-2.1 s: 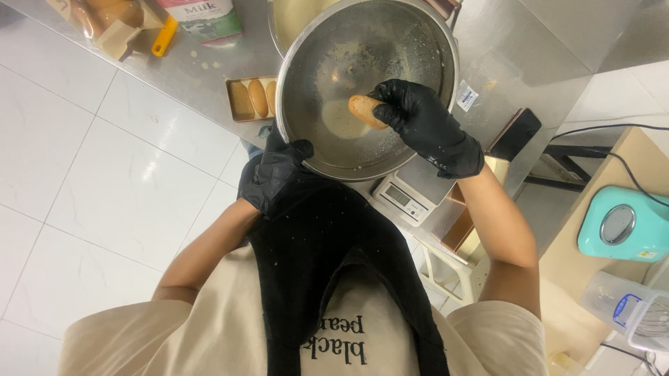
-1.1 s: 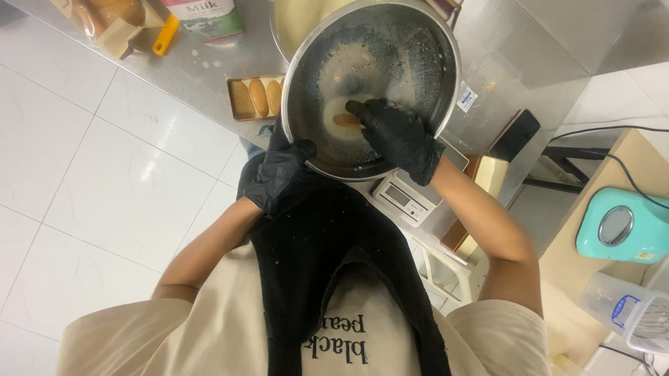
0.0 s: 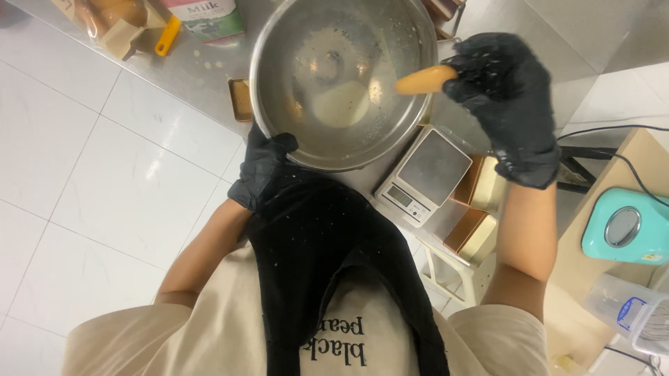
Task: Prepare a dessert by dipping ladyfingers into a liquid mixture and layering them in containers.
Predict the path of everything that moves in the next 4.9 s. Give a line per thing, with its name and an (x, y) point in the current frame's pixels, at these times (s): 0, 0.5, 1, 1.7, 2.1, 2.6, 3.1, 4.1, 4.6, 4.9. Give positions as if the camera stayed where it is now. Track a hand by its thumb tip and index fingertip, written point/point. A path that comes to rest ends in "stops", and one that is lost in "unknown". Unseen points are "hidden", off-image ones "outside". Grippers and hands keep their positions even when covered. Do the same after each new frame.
large steel mixing bowl: (344, 75) (291, 69) (288, 66) (219, 90) outside outside outside (13, 86) (17, 79) (25, 83)
ladyfinger biscuit: (425, 80) (418, 109) stops
ladyfinger package: (113, 21) (113, 21) (113, 21) (113, 21) (113, 21) (113, 21) outside (87, 11) outside outside
left hand: (290, 141)/(285, 111) (257, 144)/(246, 123) (256, 144)/(247, 123) (205, 183)/(195, 163) (51, 211)/(54, 205) (4, 208)/outside outside (17, 162)/(12, 150) (32, 156)/(22, 142) (36, 156)/(22, 139)
right hand: (449, 86)/(467, 51) (422, 103)/(423, 91) (425, 106)/(419, 101) (421, 100)/(415, 90) (323, 162)/(325, 144) (180, 31)/outside (165, 32)/(143, 4) (158, 40)/(151, 18) (151, 34)/(147, 12) (142, 21)/outside

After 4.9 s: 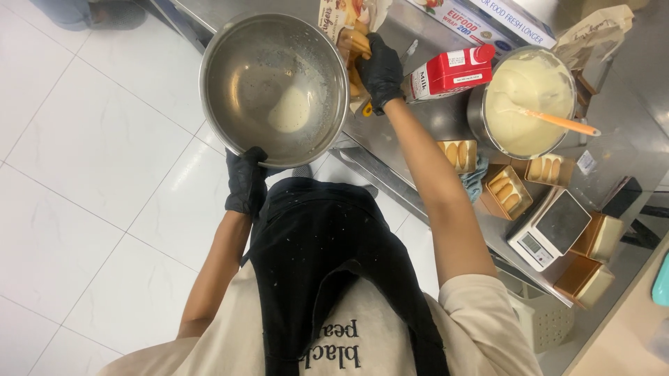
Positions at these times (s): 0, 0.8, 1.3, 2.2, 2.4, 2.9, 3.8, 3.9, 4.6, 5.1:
large steel mixing bowl: (274, 91) (286, 85) (310, 88) (341, 97) (340, 97) (343, 96) (344, 93) (345, 91) (352, 101) (372, 132)
ladyfinger biscuit: hidden (332, 80) (310, 122) (320, 139) (326, 140) (340, 142) (329, 123) (328, 125) (328, 136) (347, 153)
ladyfinger biscuit: hidden (337, 62) (309, 100) (313, 116) (311, 118) (322, 124) (319, 104) (318, 104) (326, 115) (360, 134)
ladyfinger biscuit: hidden (343, 53) (320, 103) (327, 125) (319, 129) (340, 132) (341, 111) (341, 108) (357, 104) (389, 131)
ladyfinger biscuit: hidden (345, 42) (330, 111) (340, 129) hidden hidden hidden (361, 100) (363, 84) (388, 114)
ladyfinger package: (350, 23) (329, 7) stops
left hand: (261, 153)/(249, 135) (266, 146)/(255, 131) (277, 148)/(272, 125) (293, 150)/(287, 118) (295, 147)/(282, 110) (293, 151)/(284, 114) (294, 147)/(285, 108) (294, 147)/(286, 109) (300, 150)/(288, 111) (311, 170)/(308, 128)
right hand: (358, 55)/(366, 32) (336, 69)/(342, 37) (330, 95)/(324, 73) (326, 108)/(328, 82) (323, 140)/(311, 105) (342, 121)/(329, 102) (324, 128)/(332, 110) (335, 137)/(329, 125) (337, 147)/(324, 132) (350, 165)/(348, 152)

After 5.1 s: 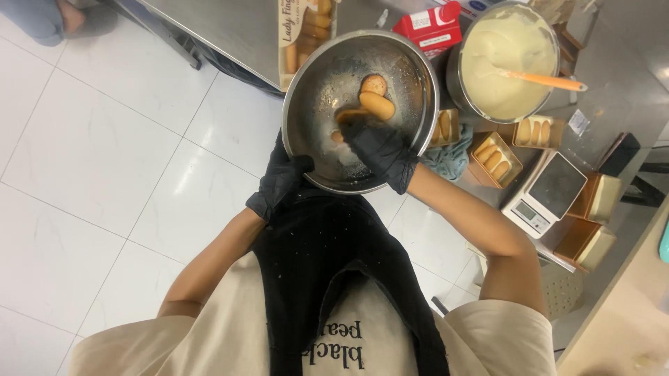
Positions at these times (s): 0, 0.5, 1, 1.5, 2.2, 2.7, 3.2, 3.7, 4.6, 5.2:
large steel mixing bowl: (361, 111) (428, 156) (498, 189) (533, 171) (560, 143) (541, 135) (559, 138) (550, 128) (554, 129) (562, 130)
ladyfinger biscuit: (341, 138) (399, 175) (460, 206) (560, 211) (668, 199) (573, 168) (605, 164) stops
ladyfinger biscuit: (350, 116) (421, 152) (493, 190) (534, 177) (562, 151) (549, 143) (562, 142) (536, 139) (527, 164) (538, 154)
ladyfinger biscuit: (377, 106) (446, 153) (517, 197) (557, 183) (586, 151) (571, 137) (586, 137) (578, 122) (562, 139) (573, 138)
ladyfinger biscuit: (373, 88) (446, 136) (522, 179) (562, 165) (589, 133) (571, 119) (584, 118) (573, 103) (570, 114) (582, 111)
left hand: (309, 163)/(296, 123) (365, 189)/(365, 148) (426, 205)/(436, 171) (470, 187)/(475, 166) (505, 176)/(495, 167) (494, 180)/(491, 166) (511, 188)/(505, 163) (499, 178)/(491, 155) (493, 178)/(484, 150) (497, 178)/(492, 147)
right hand: (347, 149)/(342, 137) (411, 172)/(409, 158) (456, 204)/(463, 196) (561, 221)/(576, 206) outside (584, 171)/(592, 163) (635, 173)/(647, 154) (543, 148)/(538, 119) (538, 172)/(531, 158) (544, 161)/(540, 156)

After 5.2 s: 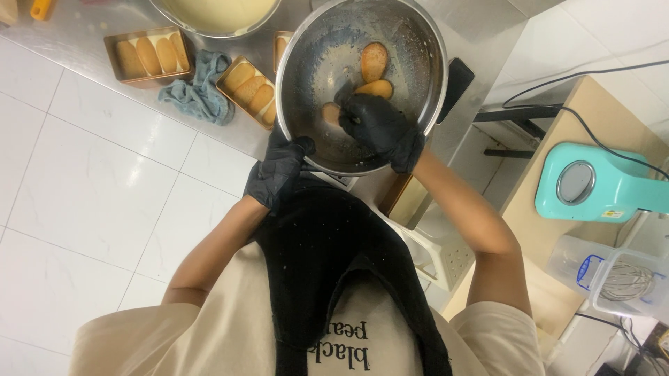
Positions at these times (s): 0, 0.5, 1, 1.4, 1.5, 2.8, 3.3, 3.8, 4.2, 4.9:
large steel mixing bowl: (362, 85) (358, 84) (355, 81) (337, 73) (335, 74) (348, 86) (363, 89) stops
ladyfinger biscuit: (334, 113) (360, 110) (392, 123) (435, 124) (436, 131) hidden hidden hidden hidden hidden
ladyfinger biscuit: (373, 92) (379, 85) (368, 88) (357, 80) (356, 79) (362, 94) (350, 119) (344, 126) (349, 127) (340, 141)
ladyfinger biscuit: (373, 62) (372, 62) (368, 57) (353, 50) (353, 49) (363, 64) (370, 80) (368, 86) stops
left hand: (308, 144)/(301, 111) (307, 143)/(299, 115) (307, 140)/(298, 109) (298, 138)/(294, 116) (295, 137)/(290, 113) (301, 144)/(292, 114) (311, 147)/(296, 113) stops
right hand: (341, 120)/(340, 115) (363, 123)/(352, 86) (389, 128)/(391, 108) (453, 133)/(451, 116) (447, 137)/(446, 123) (440, 100)/(446, 84) (363, 126)/(355, 114) (349, 130)/(340, 118) (357, 139)/(345, 118) (350, 147)/(335, 134)

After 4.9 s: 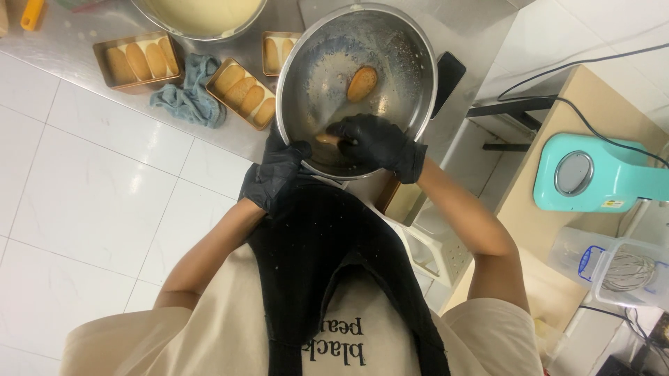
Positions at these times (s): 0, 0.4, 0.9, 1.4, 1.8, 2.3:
large steel mixing bowl: (356, 91) (360, 86) (357, 89) (355, 81) (348, 84) (327, 79)
ladyfinger biscuit: (331, 140) (341, 128) (366, 110) (370, 115) (362, 118) (433, 128)
ladyfinger biscuit: (362, 84) (367, 78) (363, 79) (362, 72) (355, 76) (343, 70)
left hand: (307, 147)/(293, 110) (308, 145)/(301, 114) (308, 145)/(293, 107) (306, 144)/(296, 110) (301, 145)/(292, 114) (286, 142)/(283, 119)
right hand: (342, 145)/(326, 133) (352, 134)/(338, 117) (376, 116)/(370, 96) (379, 117)/(373, 106) (377, 119)/(383, 95) (446, 133)/(453, 120)

